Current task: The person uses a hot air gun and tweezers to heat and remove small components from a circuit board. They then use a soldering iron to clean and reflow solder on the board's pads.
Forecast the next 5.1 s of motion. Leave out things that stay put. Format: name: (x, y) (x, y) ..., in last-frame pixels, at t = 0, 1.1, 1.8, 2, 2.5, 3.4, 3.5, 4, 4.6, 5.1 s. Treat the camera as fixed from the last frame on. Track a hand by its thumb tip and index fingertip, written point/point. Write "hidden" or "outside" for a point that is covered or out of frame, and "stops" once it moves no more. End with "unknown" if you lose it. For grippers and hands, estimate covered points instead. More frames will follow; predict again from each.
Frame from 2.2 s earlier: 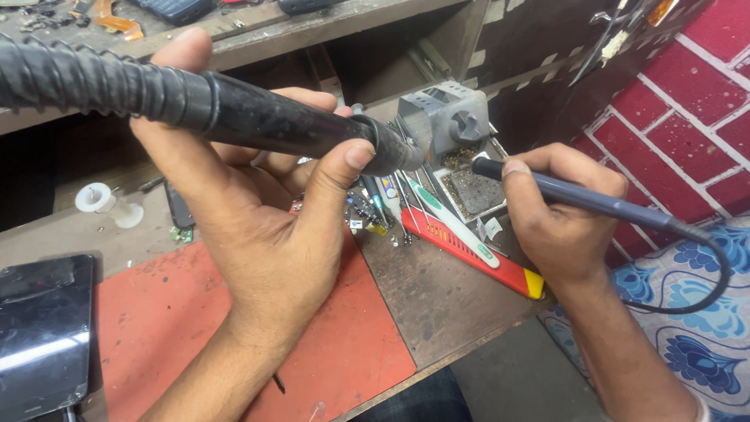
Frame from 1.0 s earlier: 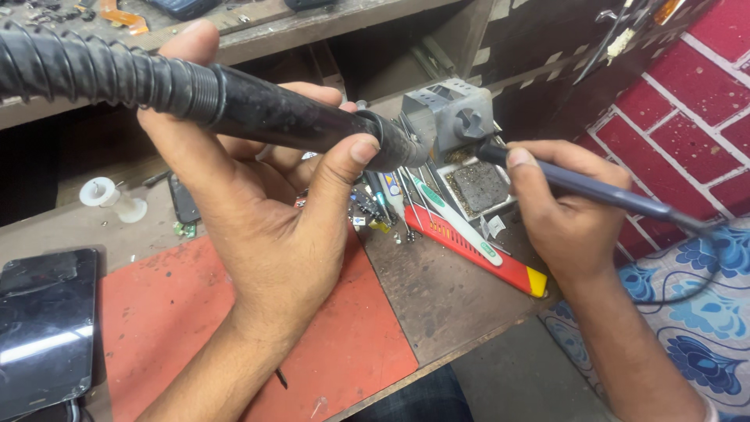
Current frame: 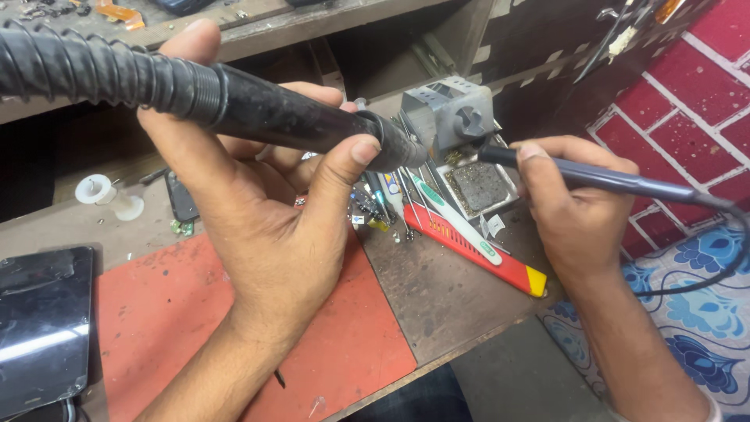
black hot air gun: (284, 117) (50, 159) (31, 189) (35, 194) (24, 191) (20, 189) (21, 188) (20, 189) (35, 196) (34, 199)
blue-grey soldering iron: (577, 173) (476, 201) (421, 237) (413, 240) (412, 235) (407, 237) stops
left hand: (365, 132)/(194, 45) (166, 171)/outside (139, 199)/outside (133, 200)/outside (123, 194)/outside (113, 195)/outside (116, 195)/outside (119, 196)/outside (128, 205)/outside (129, 205)/outside
right hand: (531, 154)/(519, 156) (423, 200)/(412, 183) (354, 244)/(353, 224) (351, 249)/(350, 226) (346, 248)/(339, 226) (341, 248)/(339, 227) stops

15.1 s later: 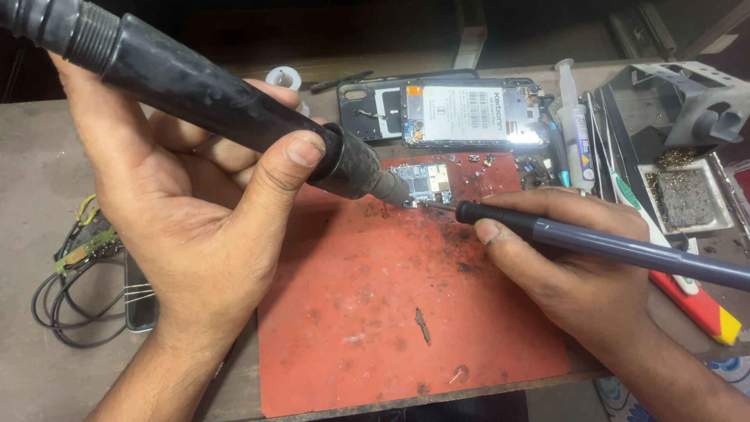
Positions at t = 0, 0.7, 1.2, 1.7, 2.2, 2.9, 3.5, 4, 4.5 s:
black hot air gun: (218, 102) (209, 100) (226, 110) (231, 112) (232, 115) (229, 109) stops
left hand: (307, 129)/(68, 24) (298, 126)/(65, 23) (320, 137)/(92, 16) (316, 142)/(104, 24) (315, 142)/(106, 33) (317, 142)/(100, 33) (313, 139)/(103, 30) stops

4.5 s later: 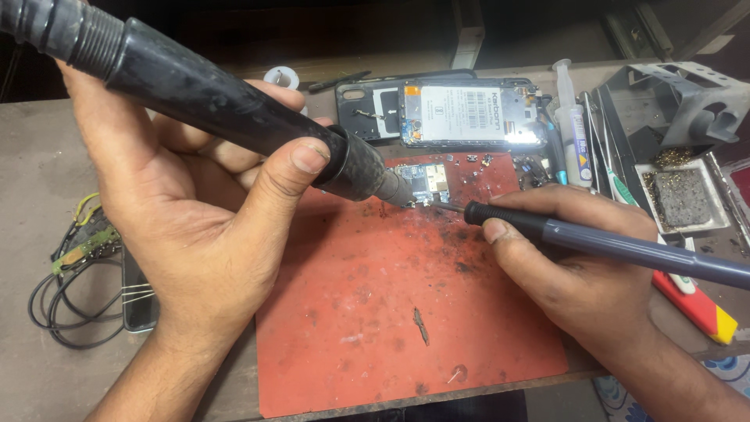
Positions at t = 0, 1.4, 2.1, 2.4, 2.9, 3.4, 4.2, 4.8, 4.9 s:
black hot air gun: (223, 105) (221, 104) (223, 105) (222, 105) (192, 90) (206, 97) (211, 100) stops
blue-grey soldering iron: (592, 241) (590, 241) (590, 240) (595, 243) (592, 235) (584, 202) (577, 215) stops
left hand: (313, 136)/(93, 18) (312, 139)/(87, 24) (315, 136)/(91, 17) (311, 138)/(93, 20) (289, 110)/(22, 14) (293, 131)/(55, 27) (297, 130)/(53, 25) stops
right hand: (496, 227)/(495, 210) (494, 227)/(495, 207) (494, 228)/(494, 208) (500, 233)/(501, 215) (498, 219)/(500, 192) (491, 207)/(490, 181) (478, 213)/(479, 198) stops

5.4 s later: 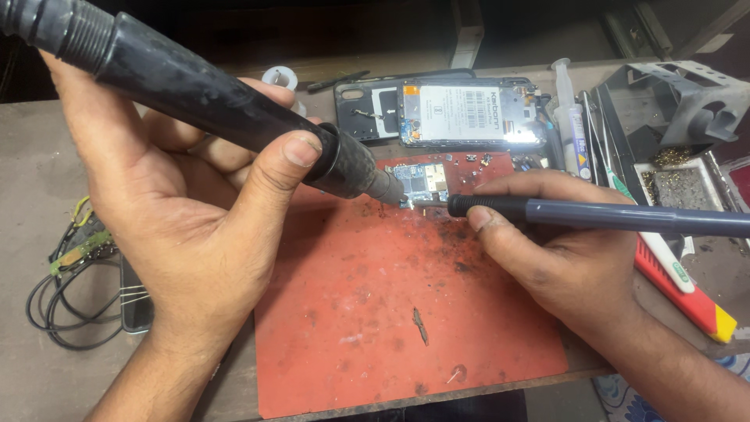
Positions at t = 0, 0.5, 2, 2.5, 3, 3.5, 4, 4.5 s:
blue-grey soldering iron: (579, 215) (585, 219) (599, 214) (594, 221) stops
left hand: (300, 134)/(58, 25) (301, 133)/(58, 29) (320, 139)/(90, 18) (316, 135)/(85, 20) (313, 132)/(82, 22) (312, 134)/(80, 21) (315, 137)/(86, 23) (313, 136)/(90, 26)
right hand: (481, 216)/(480, 202) (489, 220)/(489, 208) (507, 210)/(506, 203) (500, 213)/(499, 209) stops

